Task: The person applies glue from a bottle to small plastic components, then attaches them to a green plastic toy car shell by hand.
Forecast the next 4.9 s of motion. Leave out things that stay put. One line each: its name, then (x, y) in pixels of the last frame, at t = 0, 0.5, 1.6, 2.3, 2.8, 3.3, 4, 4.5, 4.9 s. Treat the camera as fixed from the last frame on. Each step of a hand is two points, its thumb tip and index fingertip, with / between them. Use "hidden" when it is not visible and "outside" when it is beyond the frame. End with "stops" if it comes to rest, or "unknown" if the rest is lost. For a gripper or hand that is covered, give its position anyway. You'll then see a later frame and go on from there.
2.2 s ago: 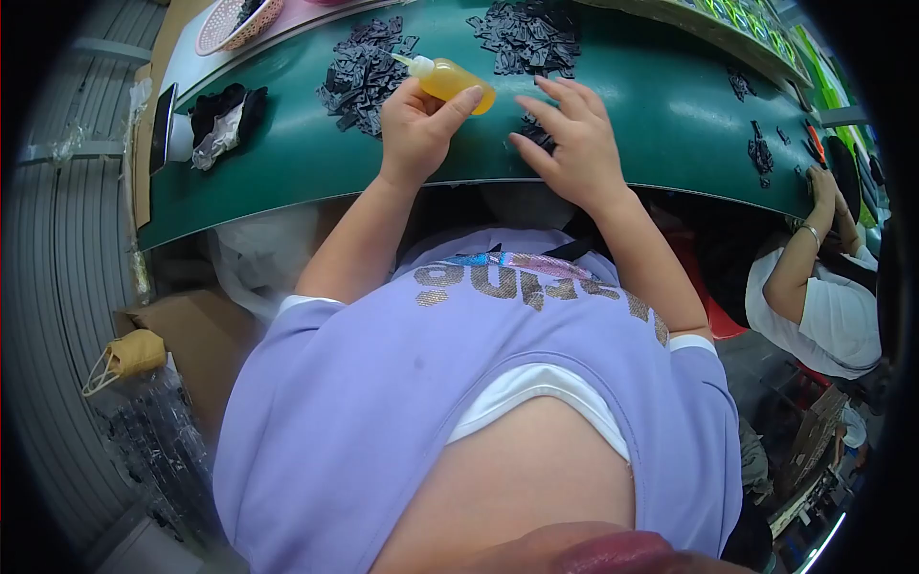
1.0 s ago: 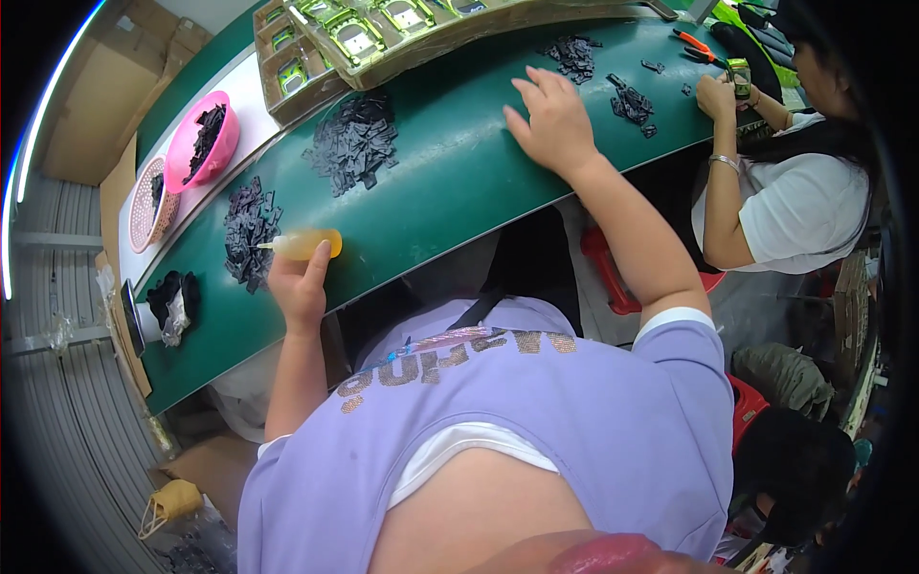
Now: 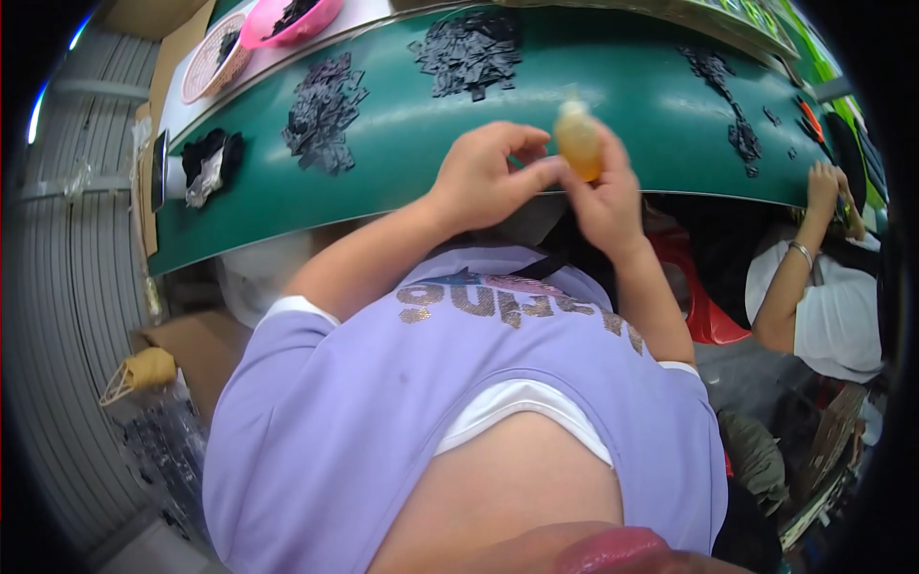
squeeze bottle of amber glue: (579, 142) (630, 136) (662, 123) (637, 125) (638, 127) (634, 127) (638, 135) (633, 135) (686, 140)
left hand: (553, 169)/(543, 142) (504, 114)/(504, 92) (566, 131)/(569, 126) (562, 148)/(560, 139) stops
right hand: (562, 164)/(584, 117) (647, 141)/(637, 124) (675, 122)/(654, 102) (612, 119)/(622, 115) (613, 120)/(624, 114) (613, 120)/(623, 111) (619, 133)/(626, 118) (614, 133)/(623, 114) (671, 136)/(676, 124)

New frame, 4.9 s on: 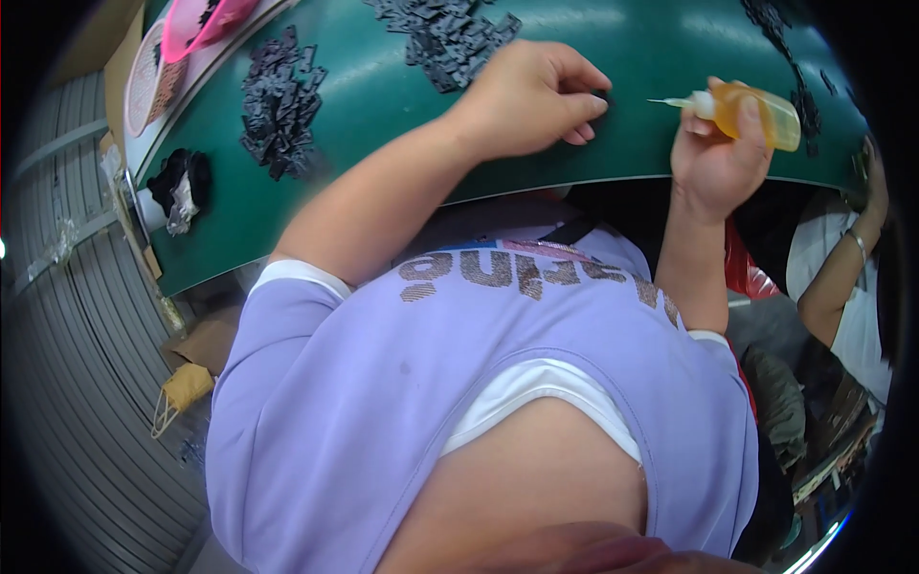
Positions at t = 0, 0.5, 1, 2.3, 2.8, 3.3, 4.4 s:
squeeze bottle of amber glue: (751, 115) (747, 102) (722, 118) (696, 124) (695, 131) (688, 131) (735, 122)
small black plastic piece: (600, 98) (629, 93) stops
left hand: (603, 106)/(605, 88) (507, 22)/(487, 13) (589, 110)/(592, 88) (589, 118)/(586, 101) (588, 114)/(585, 97) (591, 113)/(587, 97) (558, 76)/(535, 67)
right hand: (733, 106)/(739, 90) (736, 108)/(740, 77) (701, 120)/(718, 93) (665, 120)/(690, 101) (665, 136)/(690, 108) (653, 136)/(685, 105) (725, 123)/(734, 100)

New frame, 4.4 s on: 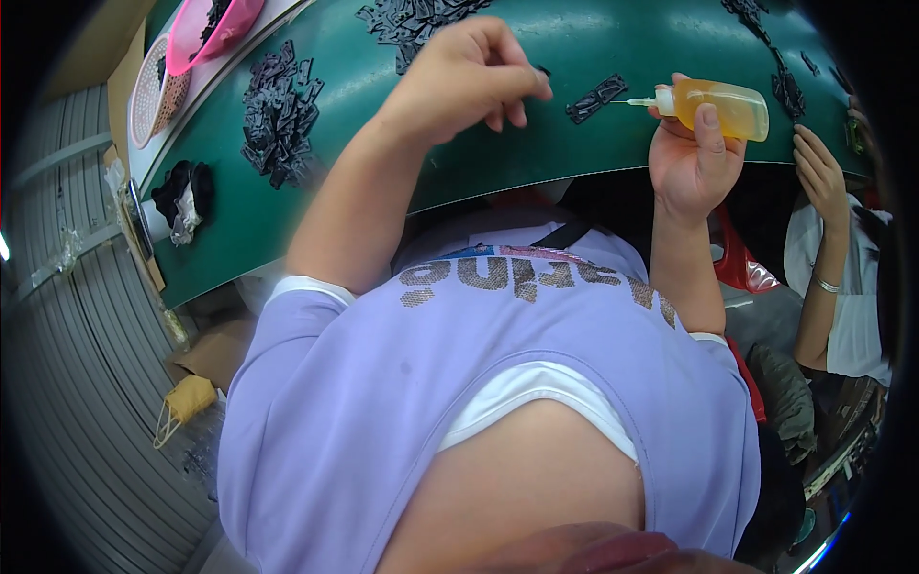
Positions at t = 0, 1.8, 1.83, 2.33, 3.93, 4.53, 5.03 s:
squeeze bottle of amber glue: (717, 109) (672, 106) (673, 107) (672, 115) (701, 104) (682, 103) (680, 102)
small black plastic piece: (541, 75) (573, 115) (574, 116) (571, 113) (601, 114) stops
left hand: (543, 78)/(520, 70) (576, 124)/(572, 109) (575, 124)/(571, 109) (576, 118)/(570, 102) (576, 120)/(572, 106) stops
right hand: (707, 111)/(714, 88) (643, 113)/(669, 88) (641, 112)/(668, 87) (645, 126)/(669, 94) (687, 107)/(700, 87) (660, 108)/(682, 87) (656, 107)/(677, 86)

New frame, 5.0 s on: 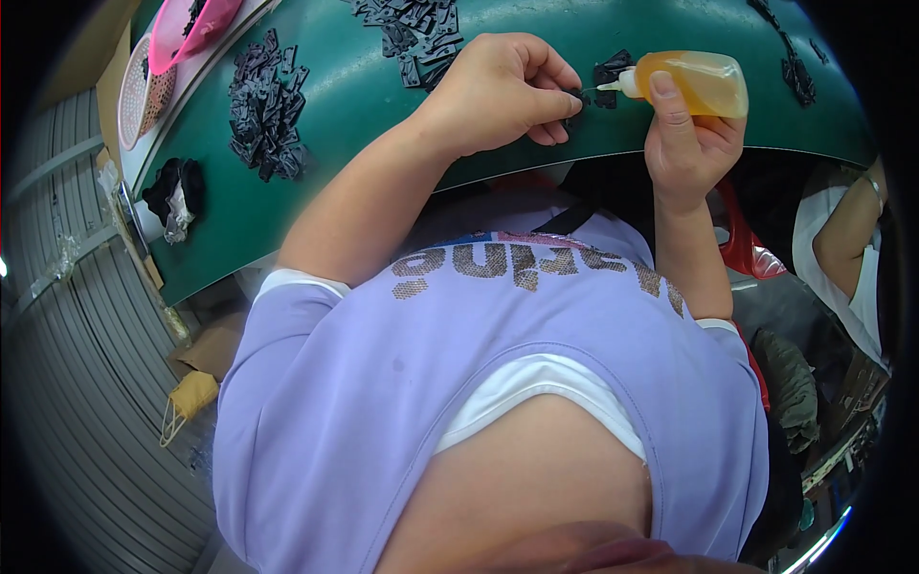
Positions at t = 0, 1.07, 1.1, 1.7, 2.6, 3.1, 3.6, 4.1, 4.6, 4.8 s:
squeeze bottle of amber glue: (689, 83) (691, 89) (707, 89) (727, 81) (716, 82) (721, 84) (726, 83) (677, 56) (698, 90) (692, 89)
small black plastic piece: (574, 96) (570, 85) (569, 82) (586, 62) stops
small black plastic piece: hidden hidden hidden hidden (505, 38) (536, 50) (567, 64) (575, 79) (577, 92) (576, 93)
left hand: (578, 104)/(570, 90) (577, 91)/(569, 77) (577, 90)/(569, 76) (469, 73)/(448, 44) (493, 53)/(478, 45) (557, 64)/(560, 54) (552, 64)/(561, 52) (580, 96)/(581, 76) (578, 102)/(575, 83) (577, 103)/(574, 85)
right hand: (664, 87)/(686, 66) (670, 97)/(693, 73) (685, 93)/(705, 73) (720, 79)/(720, 57) (705, 84)/(710, 62) (710, 88)/(716, 62) (722, 94)/(718, 63) (695, 77)/(641, 32) (672, 89)/(697, 71) (664, 90)/(692, 72)

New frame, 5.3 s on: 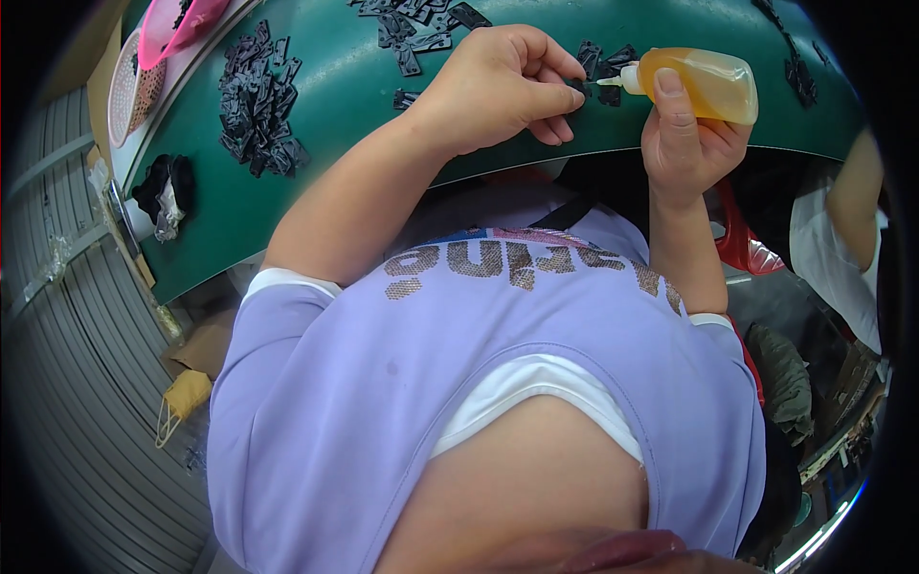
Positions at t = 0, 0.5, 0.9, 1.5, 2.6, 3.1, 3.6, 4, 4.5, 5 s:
squeeze bottle of amber glue: (696, 85) (707, 87) (688, 87) (711, 84) (707, 87) (689, 79) (686, 78) (705, 81) (681, 83) (673, 82)
right hand: (670, 84)/(696, 67) (688, 91)/(707, 71) (664, 95)/(688, 74) (687, 85)/(707, 69) (686, 89)/(706, 75) (663, 84)/(688, 65) (657, 83)/(682, 61) (683, 85)/(705, 71) (656, 97)/(682, 71) (646, 95)/(671, 67)

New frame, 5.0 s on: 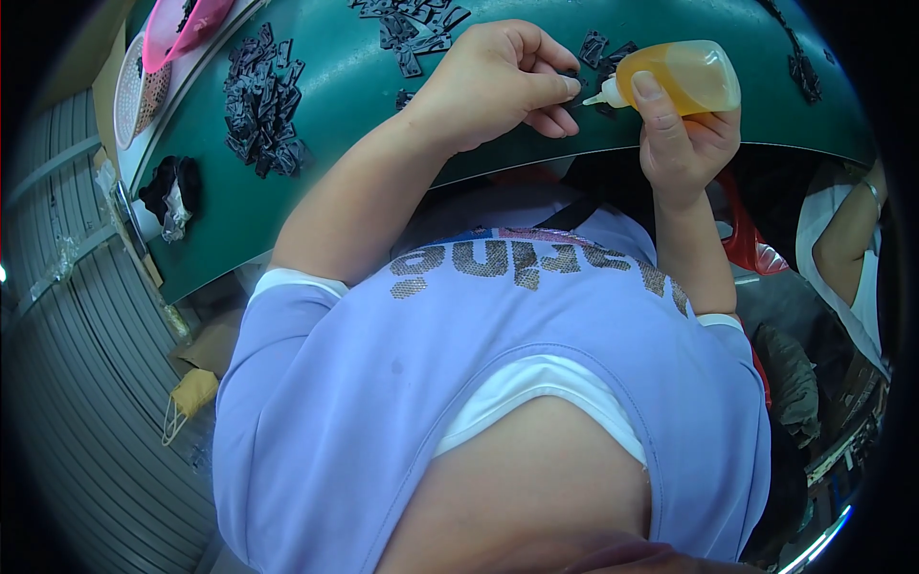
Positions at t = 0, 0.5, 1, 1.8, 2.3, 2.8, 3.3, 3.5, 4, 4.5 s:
squeeze bottle of amber glue: (676, 79) (727, 78) (720, 75) (721, 74) (720, 73) (718, 72) (720, 78) (709, 79) (694, 78) (692, 76)
small black plastic piece: hidden hidden (523, 24) (548, 62) (564, 89) (565, 83) (567, 78) (570, 81) (575, 88) (575, 88)
left hand: (575, 83)/(571, 72) (489, 19)/(472, 5) (518, 29)/(501, 30) (562, 110)/(545, 95) (569, 113)/(521, 85) (568, 45)/(515, 58) (573, 74)/(578, 59) (573, 86)/(574, 72) (579, 97)/(580, 82) (582, 99)/(580, 83)
right hand: (650, 93)/(674, 64) (712, 75)/(723, 63) (701, 72)/(716, 64) (705, 76)/(715, 61) (707, 76)/(718, 60) (695, 75)/(716, 59) (703, 79)/(717, 63) (687, 83)/(713, 71) (668, 82)/(696, 65) (668, 85)/(695, 64)

